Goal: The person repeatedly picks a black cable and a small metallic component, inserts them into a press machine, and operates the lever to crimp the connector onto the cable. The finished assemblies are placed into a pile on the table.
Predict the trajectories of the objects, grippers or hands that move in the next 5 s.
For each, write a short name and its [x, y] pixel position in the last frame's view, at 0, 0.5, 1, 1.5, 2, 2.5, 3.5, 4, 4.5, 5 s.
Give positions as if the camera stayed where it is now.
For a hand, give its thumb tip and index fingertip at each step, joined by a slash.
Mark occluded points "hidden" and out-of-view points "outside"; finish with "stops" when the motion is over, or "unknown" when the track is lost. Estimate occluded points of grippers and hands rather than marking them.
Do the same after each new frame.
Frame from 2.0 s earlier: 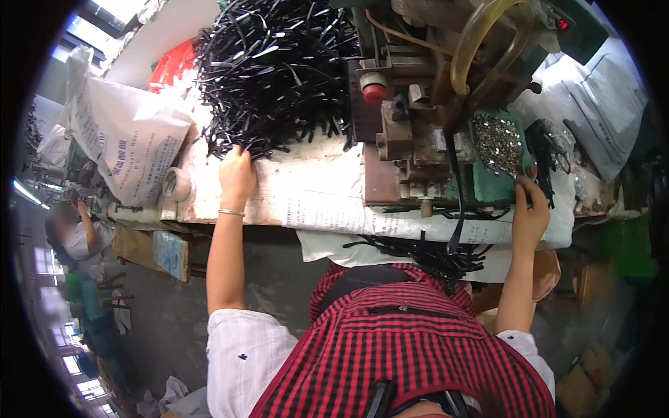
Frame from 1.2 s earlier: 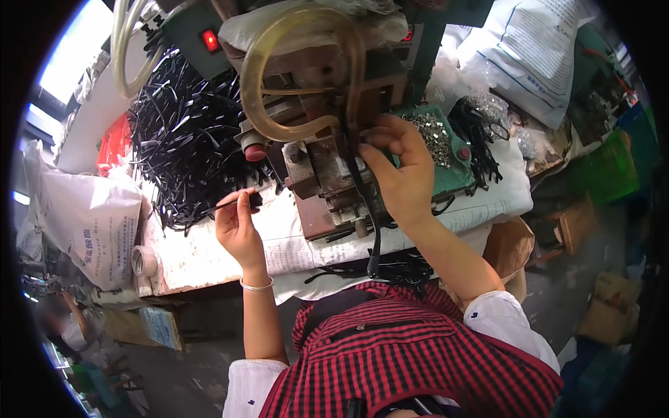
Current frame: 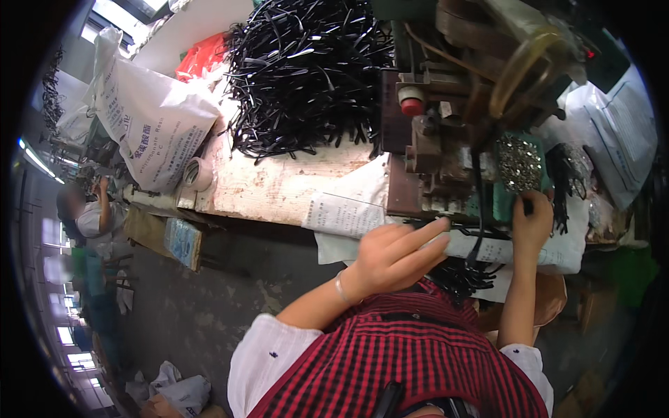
black plastic strip: hidden hidden [325, 143] [322, 159] [475, 209] [476, 209] [476, 209] [476, 209] hidden hidden
black plastic strip: hidden hidden hidden hidden hidden hidden hidden [302, 143] [444, 210] [449, 205]
left hand: [437, 248]/[445, 236] [288, 112]/[293, 109] [332, 144]/[335, 136] [327, 146]/[334, 132] [472, 212]/[478, 204] [445, 217]/[435, 191] [308, 113]/[308, 109] [324, 142]/[323, 139] [467, 216]/[476, 209] [470, 217]/[478, 210]
right hand: [522, 198]/[526, 196] [520, 181]/[521, 171] [527, 197]/[526, 186] [473, 149]/[497, 124] [543, 163]/[560, 142] [515, 189]/[521, 190] [540, 219]/[543, 212] [474, 154]/[491, 135] [493, 165]/[509, 124] [515, 190]/[520, 190]

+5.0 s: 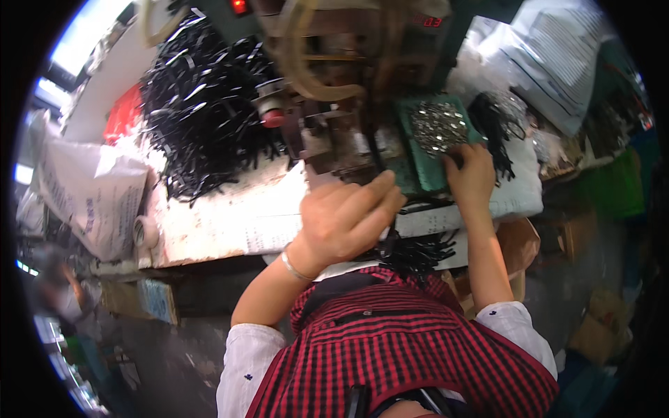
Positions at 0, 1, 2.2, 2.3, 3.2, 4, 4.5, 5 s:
black plastic strip: [386, 191] [406, 194] hidden hidden hidden hidden hidden hidden
black plastic strip: hidden [248, 149] [379, 185] [381, 177] [391, 193] [391, 193] hidden hidden
black plastic strip: hidden hidden hidden hidden hidden [232, 168] [252, 172] [392, 191]
left hand: [394, 200]/[396, 192] [245, 158]/[242, 153] [390, 206]/[388, 194] [390, 187]/[386, 176] [153, 215]/[152, 206] [236, 170]/[233, 162] [251, 168]/[243, 162] [384, 187]/[393, 186]
right hand: [450, 157]/[456, 156] [487, 177]/[488, 168] [412, 143]/[405, 94] [465, 118]/[475, 92] [459, 151]/[460, 144] [441, 142]/[439, 131] [377, 134]/[393, 97] [471, 141]/[477, 119]

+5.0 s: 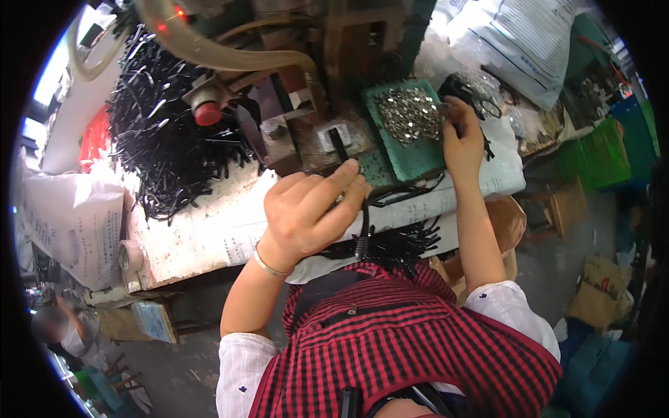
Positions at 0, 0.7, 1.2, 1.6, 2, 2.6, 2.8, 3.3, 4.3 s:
black plastic strip: hidden hidden hidden [220, 167] [188, 196] [359, 191] [358, 189] [360, 183] [360, 183]
left hand: [353, 185]/[361, 184] [278, 230]/[274, 219] [213, 142]/[216, 135] [213, 167]/[210, 150] [193, 179]/[189, 168] [362, 182]/[363, 178] [359, 181]/[362, 176] [185, 203]/[181, 197] [217, 170]/[223, 165]
right hand: [443, 124]/[446, 100] [424, 142]/[427, 139] [428, 140]/[431, 135] [386, 123]/[385, 113] [338, 126]/[354, 96] [441, 126]/[448, 105] [428, 150]/[432, 145] [433, 147]/[433, 141] [348, 120]/[359, 90]

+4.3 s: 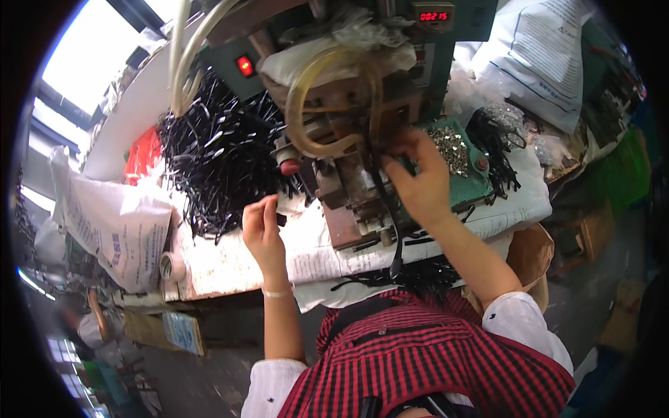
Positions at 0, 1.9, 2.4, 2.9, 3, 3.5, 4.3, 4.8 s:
black plastic strip: [268, 202] [393, 223] [393, 223] [393, 223] hidden hidden hidden hidden
black plastic strip: hidden hidden hidden [262, 210] [290, 233] [390, 220] stops
left hand: [267, 202]/[272, 197] [139, 287]/[113, 258] [241, 219]/[236, 213] [246, 197]/[255, 189] [256, 208]/[276, 205] [381, 192]/[401, 209] [240, 192]/[239, 191] [271, 208]/[269, 196]
right hand: [382, 161]/[391, 134] [448, 173]/[446, 165] [471, 184]/[467, 176] [377, 168]/[392, 130] [373, 172]/[388, 130] [462, 159]/[465, 139] [454, 166]/[448, 157] [491, 198]/[490, 191]

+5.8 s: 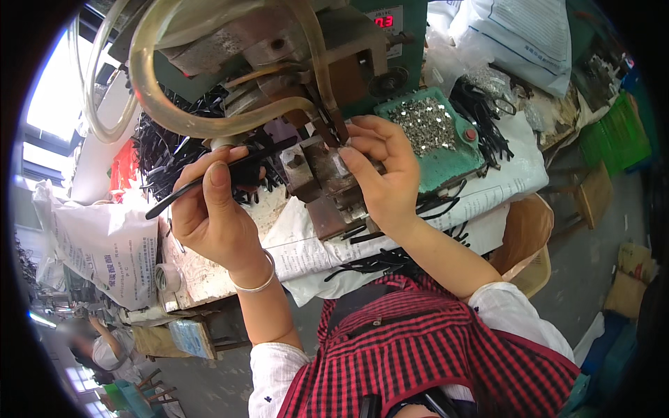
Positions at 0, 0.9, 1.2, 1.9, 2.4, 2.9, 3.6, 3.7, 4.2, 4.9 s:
black plastic strip: [217, 172] [209, 179] [291, 214] [373, 206] [372, 206] [372, 206] [372, 206] [372, 206] hidden hidden
black plastic strip: hidden hidden hidden hidden hidden hidden [223, 194] [224, 179] [180, 230] [370, 209]
left hand: [214, 167]/[217, 155] [219, 162]/[217, 148] [309, 200]/[310, 193] [379, 203]/[379, 196] [219, 242]/[210, 236] [239, 172]/[230, 169] [223, 196]/[229, 197] [216, 191]/[223, 186] [193, 217]/[185, 208] [375, 217]/[387, 202]
right hand: [344, 156]/[355, 124] [346, 158]/[354, 117] [364, 177]/[351, 128] [440, 159]/[440, 152] [451, 146]/[451, 138] [462, 158]/[460, 152] [362, 149]/[366, 128] [355, 147]/[361, 122] [349, 152]/[351, 127] [421, 130]/[417, 96]

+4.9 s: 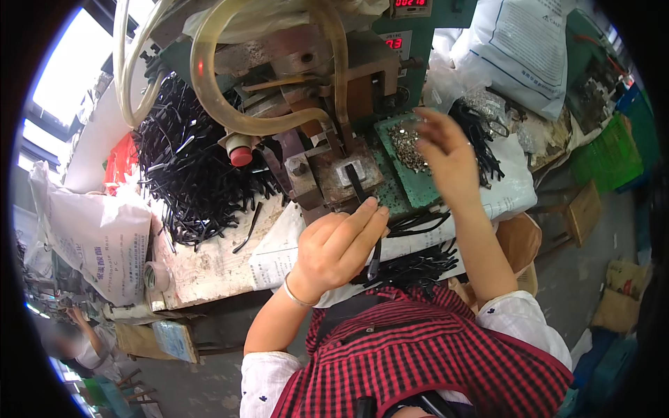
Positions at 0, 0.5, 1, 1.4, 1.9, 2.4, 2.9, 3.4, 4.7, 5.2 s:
black plastic strip: hidden hidden hidden hidden [229, 201] [284, 243] [374, 214] [374, 218] [374, 218] hidden
black plastic strip: hidden hidden hidden hidden hidden hidden hidden hidden [236, 200] [354, 220]
left hand: [372, 226]/[385, 212] [373, 230]/[380, 217] [253, 219]/[247, 221] [233, 169]/[235, 155] [240, 187]/[240, 179] [302, 223]/[285, 224] [377, 207]/[377, 206] [225, 290]/[214, 290] [233, 194]/[242, 192] [365, 215]/[358, 209]
right hand: [418, 146]/[417, 114] [438, 173]/[443, 169] [436, 159]/[435, 150] [431, 158]/[430, 151] [377, 150]/[375, 140] [356, 174]/[365, 131] [443, 172]/[443, 162] [451, 169]/[450, 165] [362, 157]/[375, 129] [395, 160]/[396, 120]

